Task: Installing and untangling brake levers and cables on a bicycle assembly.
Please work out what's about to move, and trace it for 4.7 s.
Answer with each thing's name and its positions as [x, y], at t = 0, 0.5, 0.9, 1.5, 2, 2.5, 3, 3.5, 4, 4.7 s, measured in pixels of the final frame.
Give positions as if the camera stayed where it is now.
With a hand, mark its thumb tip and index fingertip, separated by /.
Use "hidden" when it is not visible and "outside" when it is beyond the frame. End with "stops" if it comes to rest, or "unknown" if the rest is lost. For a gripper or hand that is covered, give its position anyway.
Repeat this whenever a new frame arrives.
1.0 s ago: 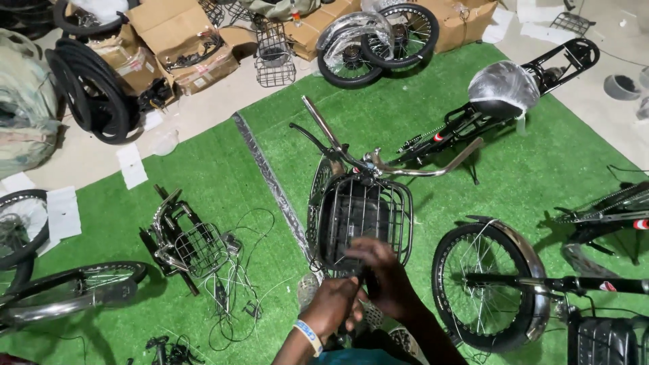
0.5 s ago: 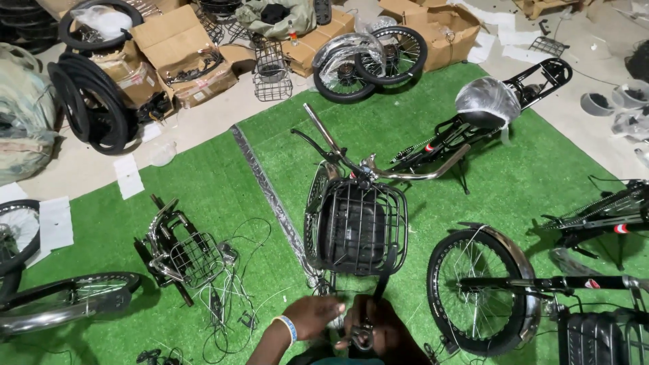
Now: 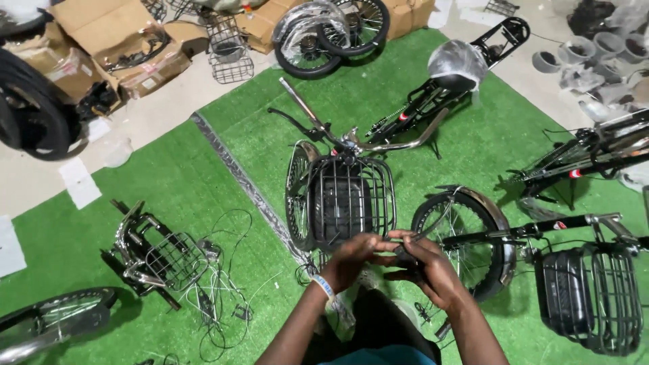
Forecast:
black brake lever with cable: [406, 260] [450, 222] [471, 173] [485, 132] [475, 116] [464, 113] [459, 118] [456, 124] [452, 126] [414, 165]
left hand: [376, 243]/[397, 244] [416, 240]/[416, 246] [380, 253]/[371, 259] [371, 269]/[365, 262] [398, 226]/[389, 221] [383, 199]/[377, 195] [401, 228]/[394, 221] [363, 251]/[356, 247] [314, 137]/[292, 120] [303, 113]/[299, 118]
right hand: [405, 237]/[388, 234] [454, 198]/[433, 211] [467, 165]/[455, 170] [488, 123]/[482, 121] [474, 107]/[472, 119] [456, 115]/[458, 121] [455, 118]/[452, 121] [455, 121]/[452, 122] [449, 123]/[448, 125] [411, 152]/[405, 159]

